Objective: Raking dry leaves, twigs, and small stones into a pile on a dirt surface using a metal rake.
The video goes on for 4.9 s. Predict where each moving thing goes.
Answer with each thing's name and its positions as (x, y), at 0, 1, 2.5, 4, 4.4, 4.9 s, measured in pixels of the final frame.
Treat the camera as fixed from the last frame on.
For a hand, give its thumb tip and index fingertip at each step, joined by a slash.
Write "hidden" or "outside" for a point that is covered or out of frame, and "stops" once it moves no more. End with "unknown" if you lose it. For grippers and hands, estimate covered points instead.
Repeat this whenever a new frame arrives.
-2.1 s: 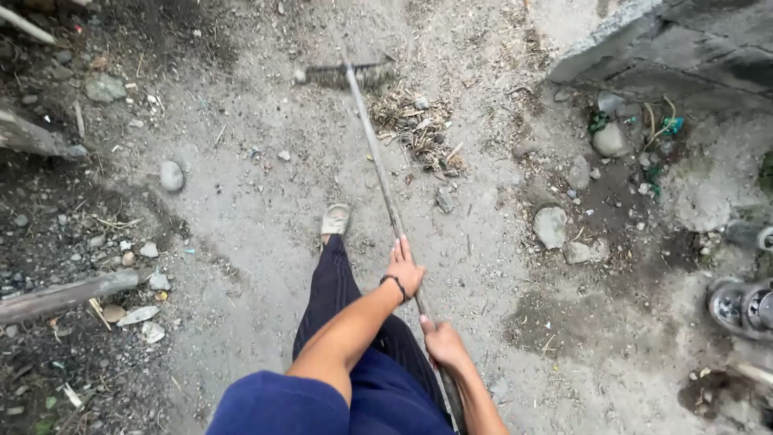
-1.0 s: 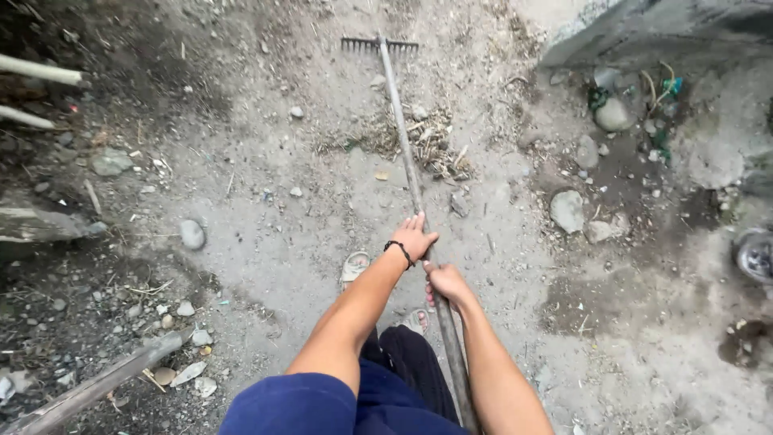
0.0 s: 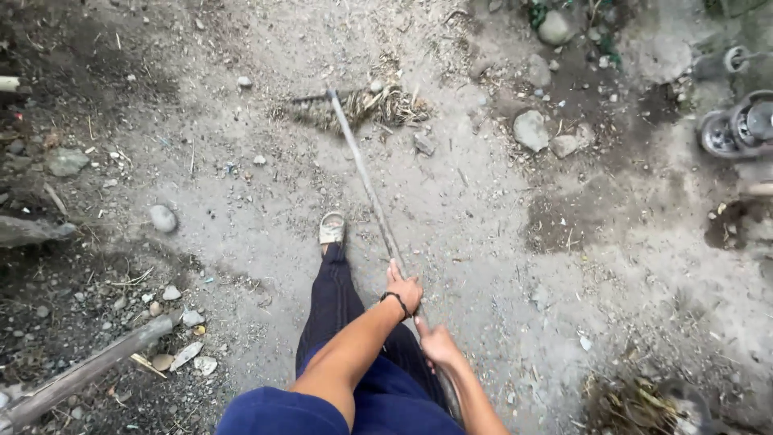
long-handled metal rake: (389, 239) (405, 101) (417, 243) (454, 313) (456, 281) (436, 212)
pile of dry leaves, twigs and small stones: (368, 109) (358, 126) (358, 126) (404, 196) (374, 157) (374, 157)
left hand: (411, 295)/(418, 290) (406, 157)/(416, 141) (453, 351)/(450, 341) (510, 387)/(504, 367) (507, 377)/(508, 361) (446, 233)/(453, 230)
right hand: (416, 317)/(425, 353) (406, 141)/(394, 161) (456, 359)/(468, 396) (524, 402)/(544, 433) (527, 397)/(542, 426) (448, 256)/(442, 272)

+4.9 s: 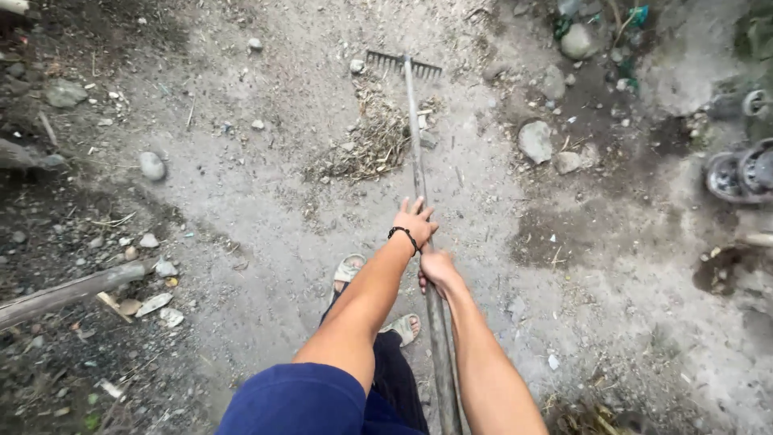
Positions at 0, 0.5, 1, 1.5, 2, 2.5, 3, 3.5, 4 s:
long-handled metal rake: (420, 205) (410, 257) (421, 331) (421, 322) (428, 250) (416, 297) (429, 367) (430, 385) (379, 308)
pile of dry leaves, twigs and small stones: (372, 140) (376, 148) (377, 183) (364, 185) (364, 185) (371, 193) (383, 240) (369, 211) (369, 211)
left hand: (428, 230)/(436, 228) (425, 325)/(428, 318) (440, 405)/(443, 387) (442, 401)/(444, 388) (445, 296)/(448, 292) (436, 374)/(440, 361) outside outside (403, 348)/(407, 324)
right hand: (423, 251)/(414, 266) (421, 345)/(413, 370) (443, 428)/outside (442, 433)/outside (441, 326)/(433, 351) (435, 389)/(435, 418) outside outside (402, 356)/(402, 381)

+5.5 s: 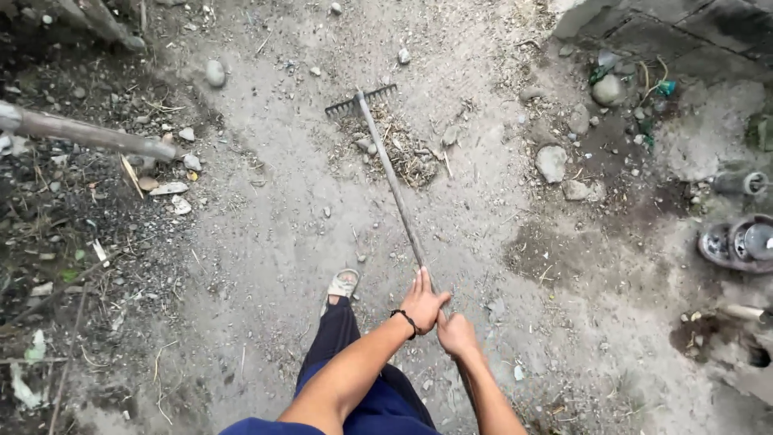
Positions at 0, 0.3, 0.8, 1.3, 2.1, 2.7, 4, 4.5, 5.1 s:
long-handled metal rake: (409, 232) (393, 247) (384, 331) (393, 322) (380, 283) (384, 392) (394, 346) (386, 431) (417, 300)
pile of dry leaves, twigs and small stones: (393, 147) (393, 151) (386, 198) (385, 226) (379, 192) (380, 274) (386, 229) (384, 277) (374, 236)
left hand: (440, 304)/(447, 298) (411, 329)/(414, 323) (403, 424)/(409, 408) (402, 404)/(409, 393) (394, 375)/(395, 353) outside outside/(394, 426) outside (416, 356)/(426, 344)
right hand: (438, 311)/(446, 328) (408, 336)/(413, 362) outside (401, 426)/outside (390, 382)/(384, 417) outside outside outside (411, 373)/(404, 385)

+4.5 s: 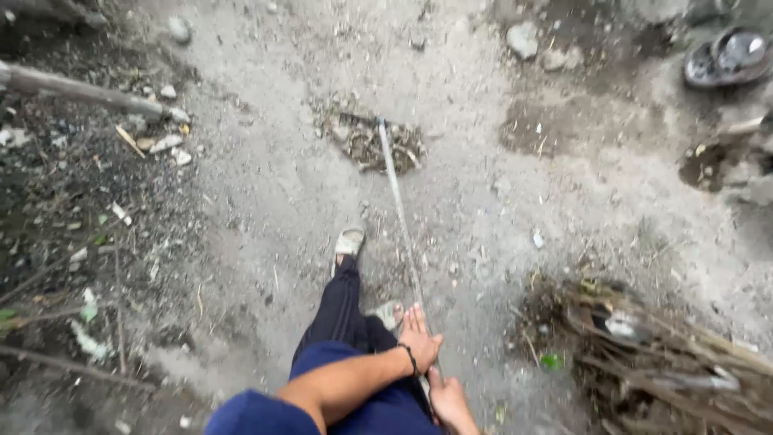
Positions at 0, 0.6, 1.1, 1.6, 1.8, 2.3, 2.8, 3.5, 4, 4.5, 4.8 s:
long-handled metal rake: (408, 256) (405, 127) (390, 132) (395, 141) (396, 140) (393, 121) (378, 140) (395, 249) (394, 245) (357, 198) (376, 234)
pile of dry leaves, twigs and small stones: (374, 141) (360, 124) (360, 124) (360, 124) (360, 124) (360, 124) (360, 124) (373, 144) stops
left hand: (429, 350)/(431, 341) (418, 181)/(425, 173) (398, 171)/(408, 170) (415, 188)/(418, 189) (412, 188)/(415, 185) (402, 185)/(414, 171) (390, 190)/(401, 181) (422, 328)/(428, 316) (435, 332)/(438, 322) (376, 226)/(383, 215) (409, 266)/(403, 260)
right hand: (433, 367)/(428, 409) (415, 190)/(412, 205) (399, 181)/(396, 201) (417, 187)/(402, 200) (410, 187)/(405, 196) (406, 170)/(405, 190) (394, 202)/(392, 213) (418, 342)/(422, 370) (438, 350)/(447, 375) (377, 243)/(380, 267) (396, 307)/(408, 333)

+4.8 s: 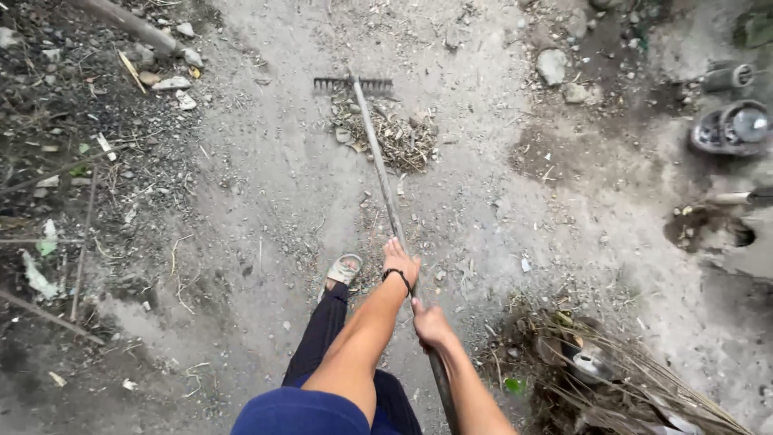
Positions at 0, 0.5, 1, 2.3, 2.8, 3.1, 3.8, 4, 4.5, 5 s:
long-handled metal rake: (394, 221) (406, 322) (425, 310) (351, 316) (281, 420) outside (374, 339) (363, 345) outside outside
pile of dry leaves, twigs and small stones: (389, 133) (393, 178) (406, 219) (370, 222) (317, 308) (364, 209) (364, 209) (364, 209) (335, 262) (285, 351)
left hand: (417, 261)/(410, 253) (418, 380)/(419, 369) (426, 372)/(431, 353) (328, 365)/(334, 378) outside outside (350, 384)/(359, 405) (335, 402)/(347, 414) outside outside
right hand: (407, 299)/(411, 327) (424, 427)/outside (427, 409)/outside (337, 326)/(354, 315) outside outside (347, 357)/(347, 361) (346, 351)/(369, 336) outside outside

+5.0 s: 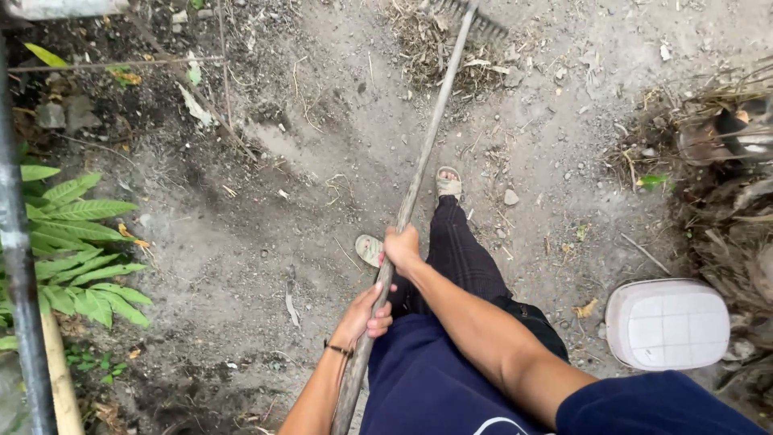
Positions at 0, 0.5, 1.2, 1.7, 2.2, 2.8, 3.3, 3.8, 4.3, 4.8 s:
long-handled metal rake: (409, 203) (484, 72) (468, 141) (455, 262) (457, 297) (462, 143) (455, 199) (464, 312) (488, 299) (520, 163)
pile of dry leaves, twigs and small stones: (447, 51) (463, 16) (478, 67) (478, 110) (477, 165) (464, 92) (468, 126) (465, 211) (475, 209) (471, 133)
left hand: (381, 283)/(396, 287) (482, 102)/(495, 114) (465, 176)/(481, 187) (453, 313)/(470, 321) (464, 372)/(481, 375) (474, 173)/(489, 177) (468, 256)/(482, 254) (484, 402)/(497, 395) (503, 386)/(513, 397) (517, 201)/(523, 208)
right hand: (391, 226)/(393, 233) (463, 86)/(472, 86) (458, 151)/(468, 145) (444, 282)/(454, 265) (448, 354)/(449, 345) (452, 162)/(458, 177) (447, 205)/(447, 166) (464, 349)/(460, 303) (484, 332)/(492, 297) (495, 191)/(510, 156)

